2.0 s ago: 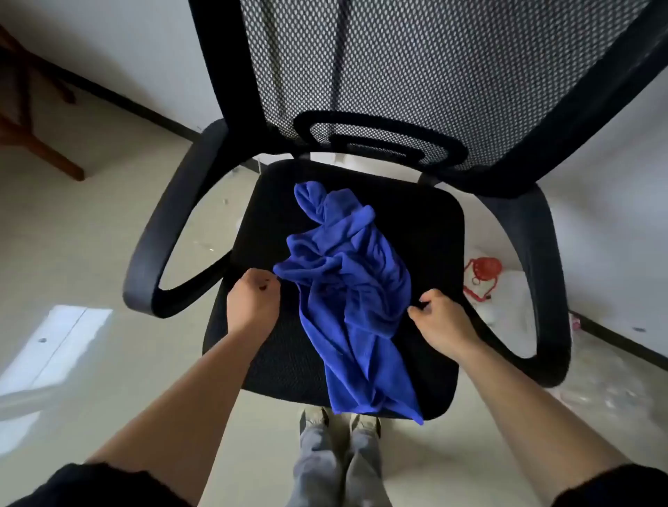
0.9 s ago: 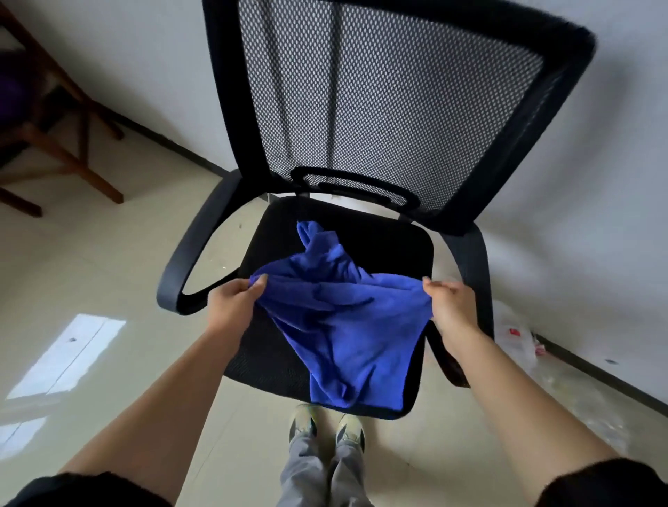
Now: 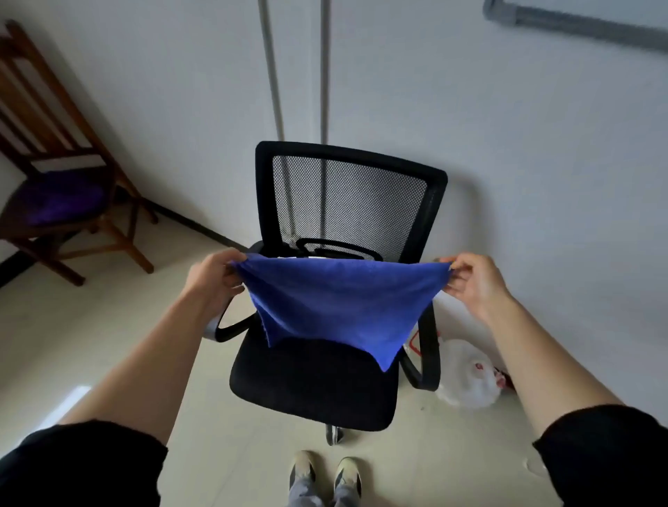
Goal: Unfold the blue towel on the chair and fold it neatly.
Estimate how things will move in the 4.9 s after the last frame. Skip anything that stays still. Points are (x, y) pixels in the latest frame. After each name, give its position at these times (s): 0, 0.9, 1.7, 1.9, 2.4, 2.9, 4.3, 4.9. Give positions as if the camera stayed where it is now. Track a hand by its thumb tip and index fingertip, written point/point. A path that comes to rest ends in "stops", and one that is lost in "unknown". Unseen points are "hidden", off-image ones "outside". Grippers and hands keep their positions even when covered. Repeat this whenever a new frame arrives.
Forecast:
blue towel: (342, 301) (331, 295) (324, 315) (322, 346) (324, 356) (324, 357) (326, 357) (326, 345)
left hand: (245, 264)/(242, 263) (260, 239)/(260, 235) (241, 322)/(254, 320) (243, 374)/(257, 374) (262, 409)/(268, 403) (285, 319)/(286, 317) (288, 299)/(283, 296) (290, 282)/(284, 279)
right hand: (451, 266)/(442, 263) (434, 269)/(431, 264) (404, 337)/(404, 332) (396, 387)/(394, 382) (386, 416)/(383, 412) (375, 329)/(377, 328) (375, 311)/(383, 310) (380, 294)/(385, 291)

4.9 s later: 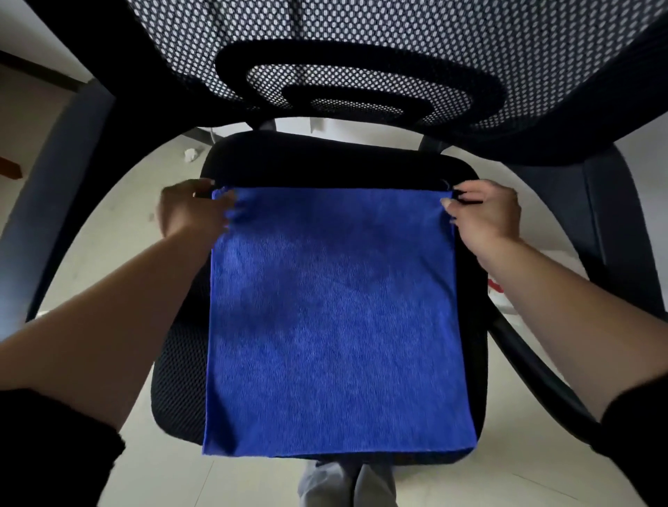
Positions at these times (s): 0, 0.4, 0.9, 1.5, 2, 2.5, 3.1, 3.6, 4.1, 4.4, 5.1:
blue towel: (337, 317) (336, 310) (336, 310) (335, 325) (340, 336) (338, 299) (335, 272) (337, 273) (339, 286) (347, 355) (324, 368)
left hand: (237, 189)/(222, 184) (226, 321)/(202, 329) (217, 432)/(210, 447) (206, 457)/(202, 457) (199, 427)/(188, 422) (206, 308)/(194, 290) (210, 200)/(203, 208) (223, 262)/(200, 265) (218, 330)/(212, 336) (227, 415)/(216, 424) (217, 403)/(228, 370)
right hand: (443, 196)/(452, 187) (438, 308)/(451, 307) (447, 430)/(464, 440) (463, 468)/(470, 464) (490, 437)/(472, 417) (477, 323)/(467, 288) (466, 216)/(461, 212) (451, 280)/(462, 302) (448, 338)/(456, 345) (464, 404)/(480, 403) (397, 374)/(399, 336)

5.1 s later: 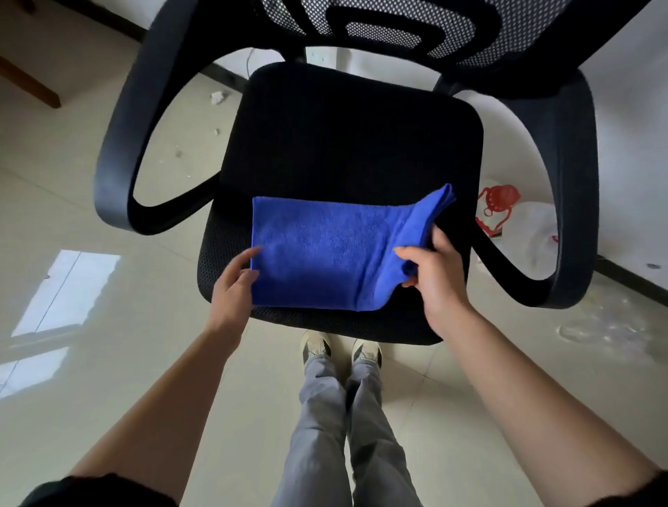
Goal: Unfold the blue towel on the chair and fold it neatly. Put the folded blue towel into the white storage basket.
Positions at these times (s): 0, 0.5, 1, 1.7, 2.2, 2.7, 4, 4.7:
blue towel: (339, 254) (305, 239) (305, 253) (300, 284) (231, 493) outside hidden hidden
left hand: (254, 272)/(265, 247) (233, 249)/(267, 252) (253, 250)/(246, 250) (242, 290)/(251, 289) outside unknown
right hand: (397, 249)/(401, 225) (269, 260)/(273, 217) (355, 245)/(357, 242) (326, 259)/(323, 264) (238, 440)/(235, 427) unknown

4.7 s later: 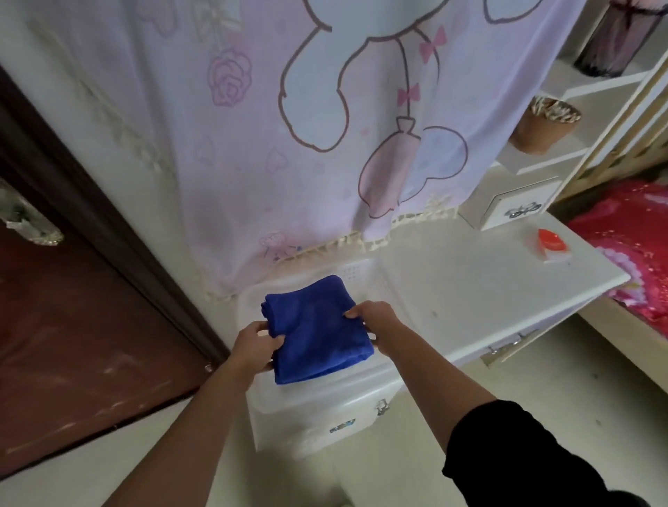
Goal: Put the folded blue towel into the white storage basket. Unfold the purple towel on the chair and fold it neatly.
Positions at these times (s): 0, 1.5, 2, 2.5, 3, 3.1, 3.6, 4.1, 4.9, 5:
blue towel: (316, 328) (303, 348) hidden hidden hidden hidden hidden hidden hidden hidden
left hand: (282, 338)/(277, 326) (457, 448)/(469, 434) unknown
right hand: (345, 319)/(347, 316) outside/(529, 499) unknown

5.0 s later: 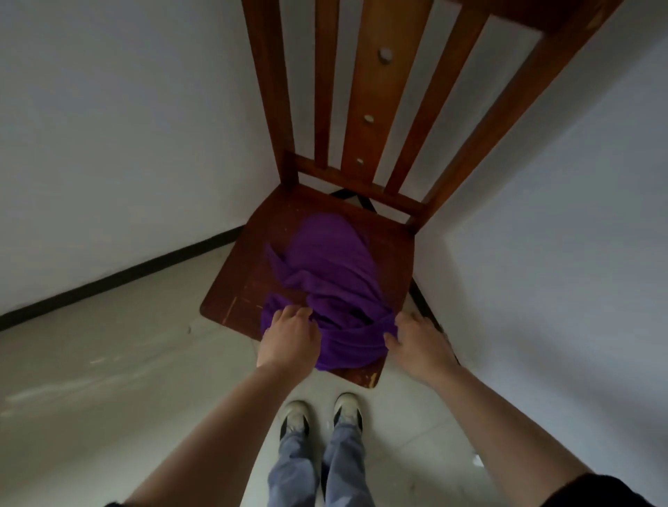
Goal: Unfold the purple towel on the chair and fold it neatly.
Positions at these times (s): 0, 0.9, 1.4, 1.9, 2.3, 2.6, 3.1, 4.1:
purple towel: (332, 293) (341, 302) (330, 317) (336, 319) (346, 327) (366, 298) (363, 316) (357, 154)
left hand: (310, 319)/(309, 304) (323, 343)/(320, 328) (288, 308)/(273, 328) (164, 210)/(167, 262) (50, 218)/(48, 238) (95, 279)/(88, 279) (52, 163)/(92, 193) (168, 71)/(164, 79)
right hand: (384, 330)/(393, 329) (401, 306)/(395, 311) (426, 312)/(419, 310) (493, 283)/(488, 279) (616, 195)/(637, 219) outside/(652, 160) outside (568, 118)/(570, 132)

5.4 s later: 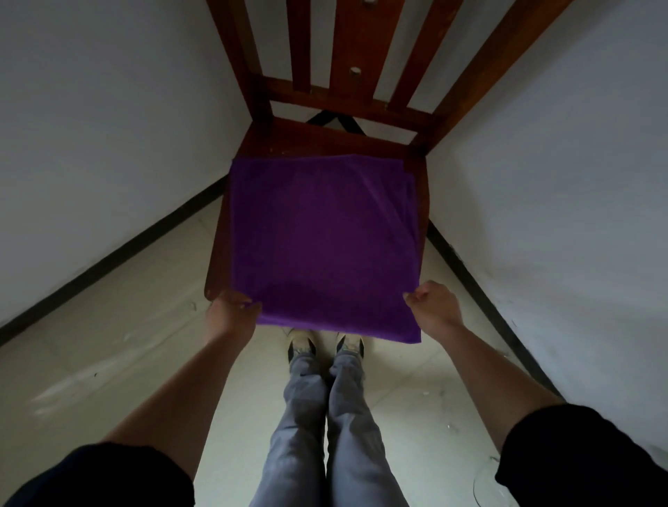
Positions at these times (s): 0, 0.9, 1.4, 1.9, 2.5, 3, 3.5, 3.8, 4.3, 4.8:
purple towel: (326, 246) (325, 251) (326, 250) (330, 253) (330, 256) (331, 256) (328, 254) (327, 237) (326, 231) (328, 229)
left hand: (259, 301)/(248, 299) (242, 173)/(219, 160) (244, 169)/(233, 168) (245, 189)/(243, 197) (242, 178)/(236, 183) (265, 188)/(257, 194) (252, 174)/(244, 172) (248, 137)/(241, 128) (229, 189)/(214, 196) (235, 292)/(222, 296)
right hand: (406, 289)/(411, 300) (384, 170)/(405, 159) (391, 159)/(394, 160) (415, 206)/(418, 208) (409, 178)/(411, 180) (401, 183)/(409, 174) (405, 188)/(407, 176) (418, 160)/(427, 156) (424, 208)/(424, 203) (406, 308)/(416, 305)

